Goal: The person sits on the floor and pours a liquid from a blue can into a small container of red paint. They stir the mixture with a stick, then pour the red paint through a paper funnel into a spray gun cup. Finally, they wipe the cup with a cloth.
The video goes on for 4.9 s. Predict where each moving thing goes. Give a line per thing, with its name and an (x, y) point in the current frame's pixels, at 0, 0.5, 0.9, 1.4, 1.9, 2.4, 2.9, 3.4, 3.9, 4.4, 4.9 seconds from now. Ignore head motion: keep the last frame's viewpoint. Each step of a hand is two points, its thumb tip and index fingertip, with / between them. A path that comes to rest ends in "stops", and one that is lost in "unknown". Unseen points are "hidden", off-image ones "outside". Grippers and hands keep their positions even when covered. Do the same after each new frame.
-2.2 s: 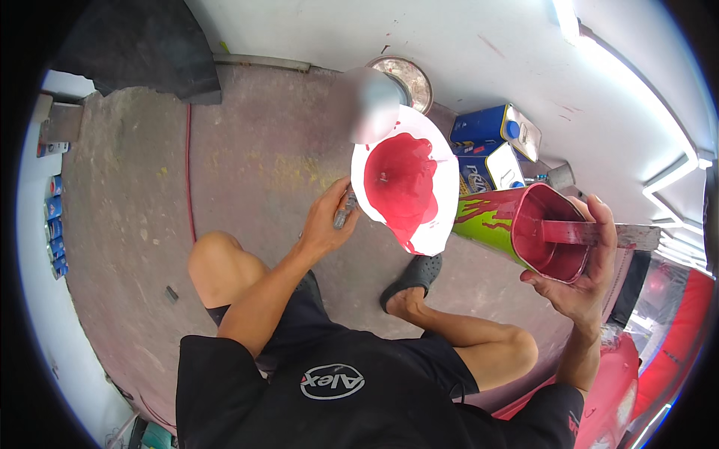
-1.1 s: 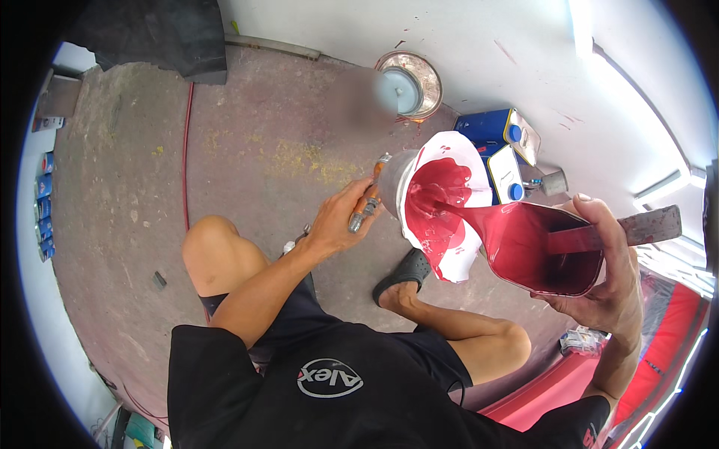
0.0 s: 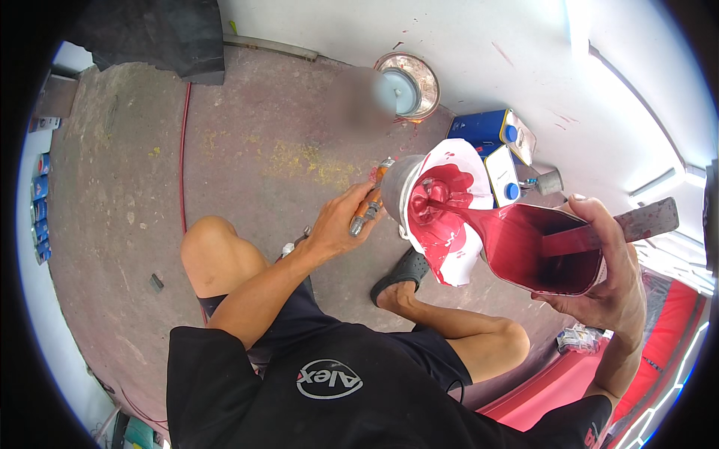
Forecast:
spray gun with grey cup: (390, 189) (392, 191) (393, 192) (395, 192) (359, 201) hidden hidden hidden hidden (343, 208) (357, 204)
white paper funnel: (447, 210) (449, 214) (451, 215) (451, 214) (422, 188) (342, 166) (270, 177) (256, 189) (340, 174) (392, 180) (442, 185)
green can of red paint: (539, 247) (539, 250) (538, 250) (538, 241) (524, 229) (472, 160) (450, 118) (446, 121) (439, 125) stops
flat stirring stick: (609, 229) (606, 230) (603, 227) (597, 222) (570, 237) (493, 178) (458, 135) (452, 139) stops
left hand: (381, 216)/(375, 185) (383, 218)/(377, 187) (385, 218)/(379, 187) (386, 217)/(380, 187) (370, 208)/(368, 180) (342, 202)/(342, 182) (308, 207)/(306, 188) (298, 215)/(296, 198) (339, 209)/(338, 191) (356, 204)/(360, 188) (371, 207)/(371, 183)
right hand: (541, 301)/(569, 202) (540, 302)/(568, 201) (540, 299)/(566, 199) (539, 298)/(562, 193) (507, 266)/(561, 201) (455, 178)/(502, 149) (433, 120)/(474, 120) (426, 117)/(468, 124) (420, 158)/(445, 154) (499, 117)/(488, 99) (455, 144)/(451, 139)

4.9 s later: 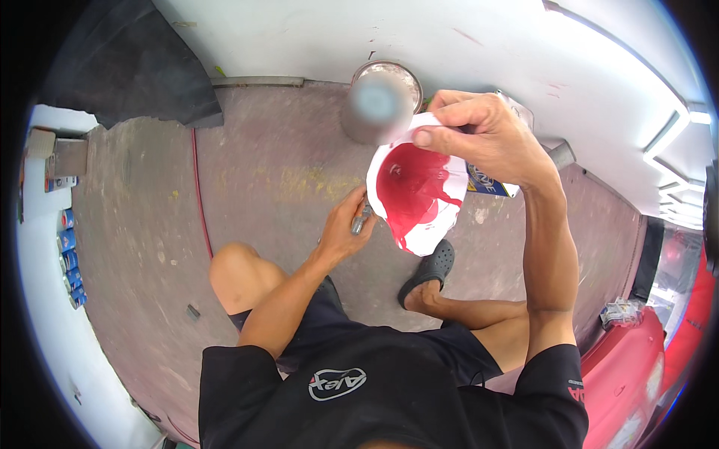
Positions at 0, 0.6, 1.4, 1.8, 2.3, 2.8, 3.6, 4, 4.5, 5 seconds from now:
spray gun with grey cup: (362, 213) (395, 184) (397, 182) (393, 183) (391, 181) (364, 200) (351, 178) (339, 181) (334, 177) (373, 168)
white paper funnel: (417, 183) (442, 156) (455, 146) (447, 150) (449, 154) (444, 151) (454, 106) stops
round grey cup lid: (377, 99) (377, 99) (377, 99) (377, 99) (377, 99) (377, 99) (377, 99) (377, 99) (377, 99) (481, 113)
left hand: (375, 214)/(371, 192) (384, 208)/(373, 185) (386, 205)/(375, 184) (385, 204)/(374, 185) (384, 203)/(371, 185) (381, 199)/(372, 186) (348, 211)/(350, 198) (345, 213)/(347, 207) (345, 207)/(344, 202) (359, 202)/(356, 187)
right hand: (416, 141)/(417, 137) (475, 115)/(461, 120) (482, 122)/(467, 125) (481, 125)/(468, 126) (484, 128)/(467, 127) (480, 129)/(467, 128) (470, 111)/(469, 112) (474, 113)/(474, 107) (365, 125)/(372, 71) (495, 127)/(505, 80)

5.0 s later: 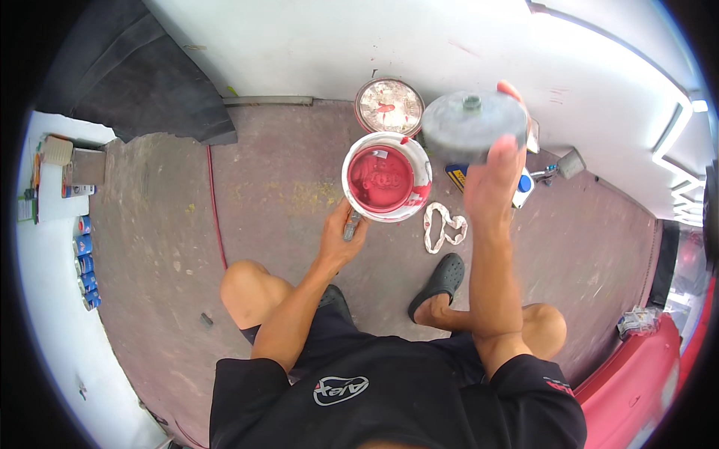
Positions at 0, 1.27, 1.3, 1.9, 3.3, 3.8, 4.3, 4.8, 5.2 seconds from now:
spray gun with grey cup: (380, 183) (370, 170) (368, 170) (370, 143) (308, 148) (290, 139) (290, 138) (301, 133) (281, 138)
round grey cup lid: (473, 125) (330, 117) (328, 113) (351, 79) (250, 100) (234, 99) (240, 101) (279, 98) (258, 106)
white cloth rag: (444, 227) (444, 227) (444, 227) (444, 227) (444, 227) (439, 218) (347, 139) (354, 143) (347, 134)
left hand: (367, 216)/(364, 202) (323, 198)/(256, 100) (333, 180)/(253, 74) (407, 67)/(373, 30) (336, 185)/(340, 185) (323, 170)/(329, 165) (324, 186)/(320, 181) (337, 188)/(337, 174) (334, 190)/(335, 174)
right hand: (481, 138)/(499, 90) (331, 182)/(394, 100) (330, 179)/(393, 97) (326, 160)/(391, 84) (341, 188)/(382, 115) (426, 213)/(431, 206) (327, 153)/(328, 136) (321, 168)/(355, 128) (336, 148)/(344, 111)

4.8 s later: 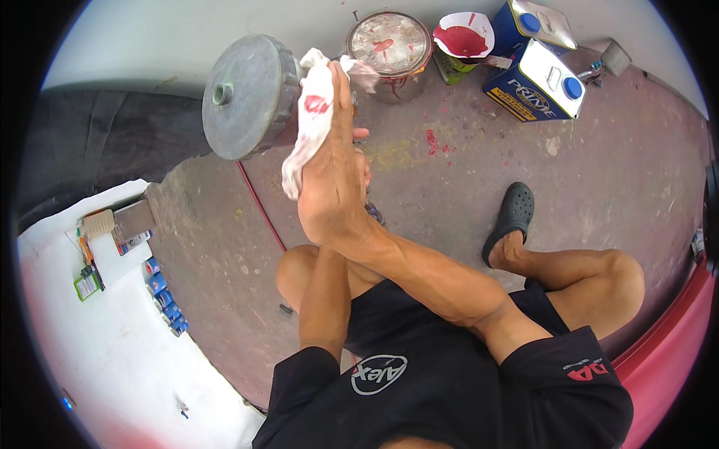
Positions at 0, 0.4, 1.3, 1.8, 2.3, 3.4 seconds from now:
spray gun with grey cup: (288, 118) (270, 132) (295, 122) (304, 116) (299, 116) (255, 151)
round grey cup lid: (248, 97) (233, 114) (244, 109) (267, 89) (264, 84) (174, 157)
white cloth rag: (315, 112) (270, 118) (290, 107) (309, 91) (306, 87) (463, 131)
left hand: (350, 156)/(345, 141) (348, 159)/(343, 142) (362, 163)/(346, 142) (368, 163)/(350, 141) (352, 151)/(339, 129) (318, 166)/(314, 146)
right hand: (304, 151)/(323, 91) (295, 129)/(284, 85) (311, 70)/(294, 74) (320, 100)/(321, 69) (305, 120)/(322, 68) (486, 104)/(490, 106)

